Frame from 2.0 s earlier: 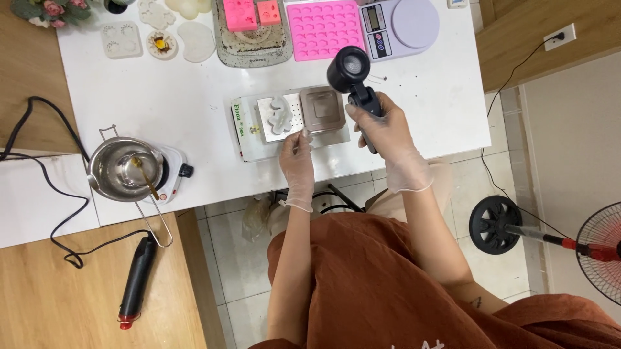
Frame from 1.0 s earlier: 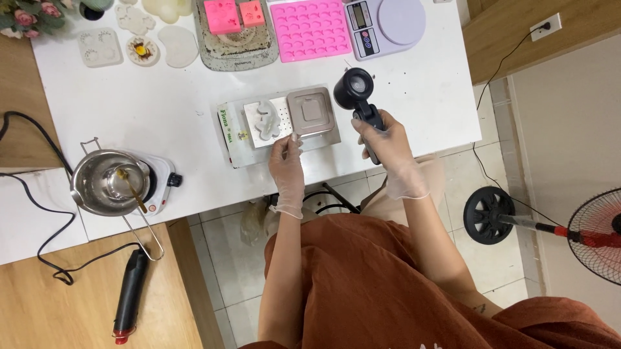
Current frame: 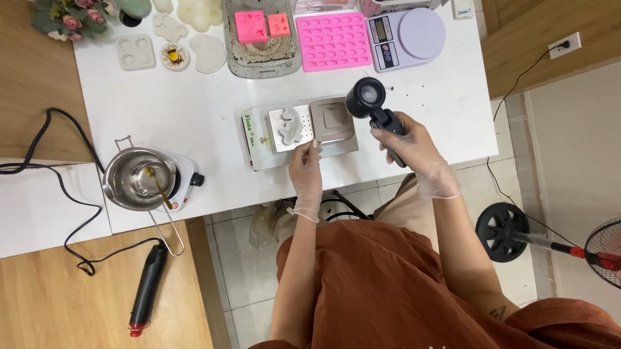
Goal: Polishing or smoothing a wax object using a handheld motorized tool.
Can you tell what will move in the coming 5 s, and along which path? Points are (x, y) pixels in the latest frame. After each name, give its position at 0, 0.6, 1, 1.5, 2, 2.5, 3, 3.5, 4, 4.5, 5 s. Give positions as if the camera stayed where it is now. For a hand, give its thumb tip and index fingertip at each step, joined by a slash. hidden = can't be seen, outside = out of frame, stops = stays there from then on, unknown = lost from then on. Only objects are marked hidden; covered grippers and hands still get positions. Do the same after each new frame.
black handheld motorized tool: (376, 114) (376, 114) (377, 113) (371, 113) (361, 110) (374, 100) (358, 115) (397, 104) (383, 103) (370, 107) (376, 110)
right hand: (373, 131)/(378, 129) (375, 131)/(382, 119) (372, 133)/(374, 128) (369, 135)/(370, 131) (356, 132)/(357, 131) (369, 113)/(366, 118) (360, 131)/(365, 126) (387, 120)/(387, 121) (381, 135)/(383, 127) (378, 121)/(380, 112) (382, 142)/(380, 123)

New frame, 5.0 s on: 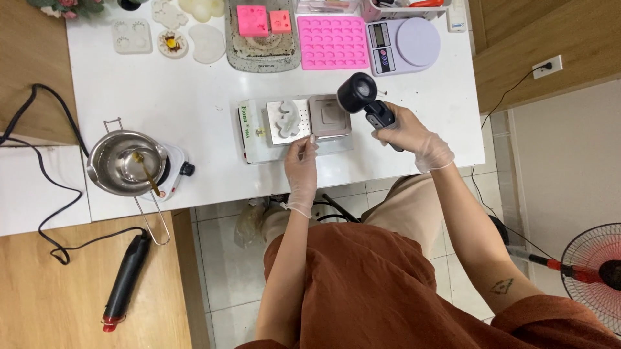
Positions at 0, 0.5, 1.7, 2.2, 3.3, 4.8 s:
black handheld motorized tool: (370, 107) (395, 103) (362, 111) (360, 120) (358, 106) (367, 119)
right hand: (374, 139)/(372, 120) (382, 138)/(374, 116) (365, 126)/(366, 110) (365, 136)/(363, 118) (361, 123)/(362, 103) (367, 143)/(378, 125)

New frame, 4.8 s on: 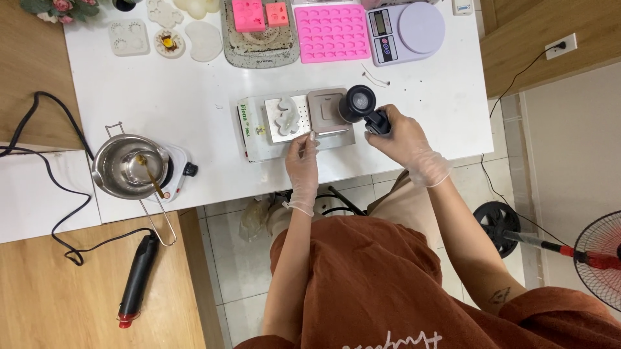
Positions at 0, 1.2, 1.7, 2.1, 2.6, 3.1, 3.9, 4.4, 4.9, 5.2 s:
black handheld motorized tool: (366, 111) (358, 120) (359, 114) (366, 114) (363, 116) (360, 120) (361, 114) (360, 118) (369, 97) (352, 118)
right hand: (367, 136)/(377, 117) (363, 147)/(373, 131) (359, 146)/(367, 131) (364, 143)/(373, 134) (365, 140)/(375, 130) (366, 141)/(376, 128) (361, 134)/(373, 119) (363, 143)/(372, 130) (364, 128)/(374, 117) (358, 135)/(367, 127)

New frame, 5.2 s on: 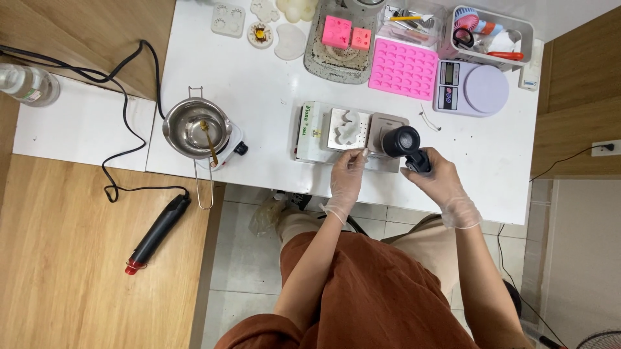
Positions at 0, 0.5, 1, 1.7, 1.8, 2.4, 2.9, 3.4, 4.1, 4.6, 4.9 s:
black handheld motorized tool: (406, 148) (431, 139) (438, 138) (418, 142) (409, 144) (428, 141) (430, 139) (423, 141) (421, 145) (427, 143) (427, 141)
right hand: (408, 166)/(418, 160) (415, 166)/(426, 161) (427, 158)/(436, 155) (420, 156)/(430, 149) (409, 170)/(418, 155) (415, 168)/(422, 152) (415, 165)/(423, 155) (410, 167)/(417, 158) (410, 167)/(419, 158) stops

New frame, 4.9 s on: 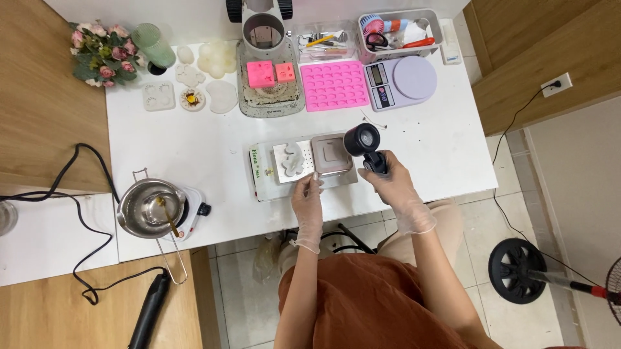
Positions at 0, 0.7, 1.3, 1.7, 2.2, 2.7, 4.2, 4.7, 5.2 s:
black handheld motorized tool: (367, 148) (366, 162) (363, 193) (365, 196) (383, 195) (402, 190) (355, 160) (356, 161) (352, 164)
left hand: (316, 176)/(321, 175) (319, 185)/(319, 182) (333, 168)/(323, 148) (348, 180)/(335, 155) (364, 189)/(358, 172) (381, 190)/(377, 180) (309, 178)/(312, 176) (314, 175)/(315, 176) (313, 172)/(315, 174)
right hand: (361, 174)/(369, 164) (356, 183)/(363, 174) (344, 223)/(356, 197) (348, 227)/(361, 194) (367, 223)/(375, 195) (393, 214)/(393, 187) (358, 184)/(364, 163) (360, 183)/(365, 169) (355, 184)/(361, 168)

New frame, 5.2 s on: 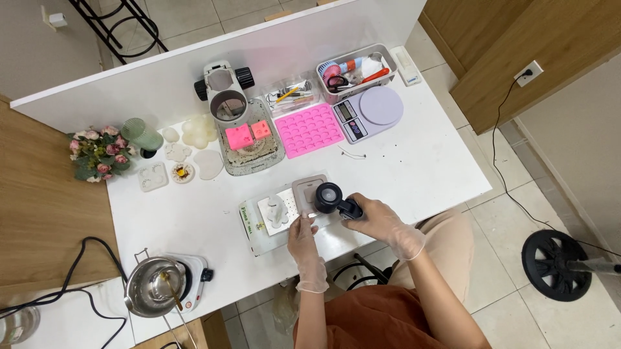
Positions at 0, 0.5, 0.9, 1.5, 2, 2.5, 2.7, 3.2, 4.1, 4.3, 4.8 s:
right hand: (342, 221)/(346, 203) (341, 222)/(344, 206) (338, 226)/(341, 187) (337, 225)/(337, 191) (336, 226)/(338, 191) (334, 229)/(334, 192) (333, 230)/(331, 191) (339, 221)/(345, 197) (344, 222)/(350, 202) (341, 220)/(348, 204) (333, 213)/(344, 203)

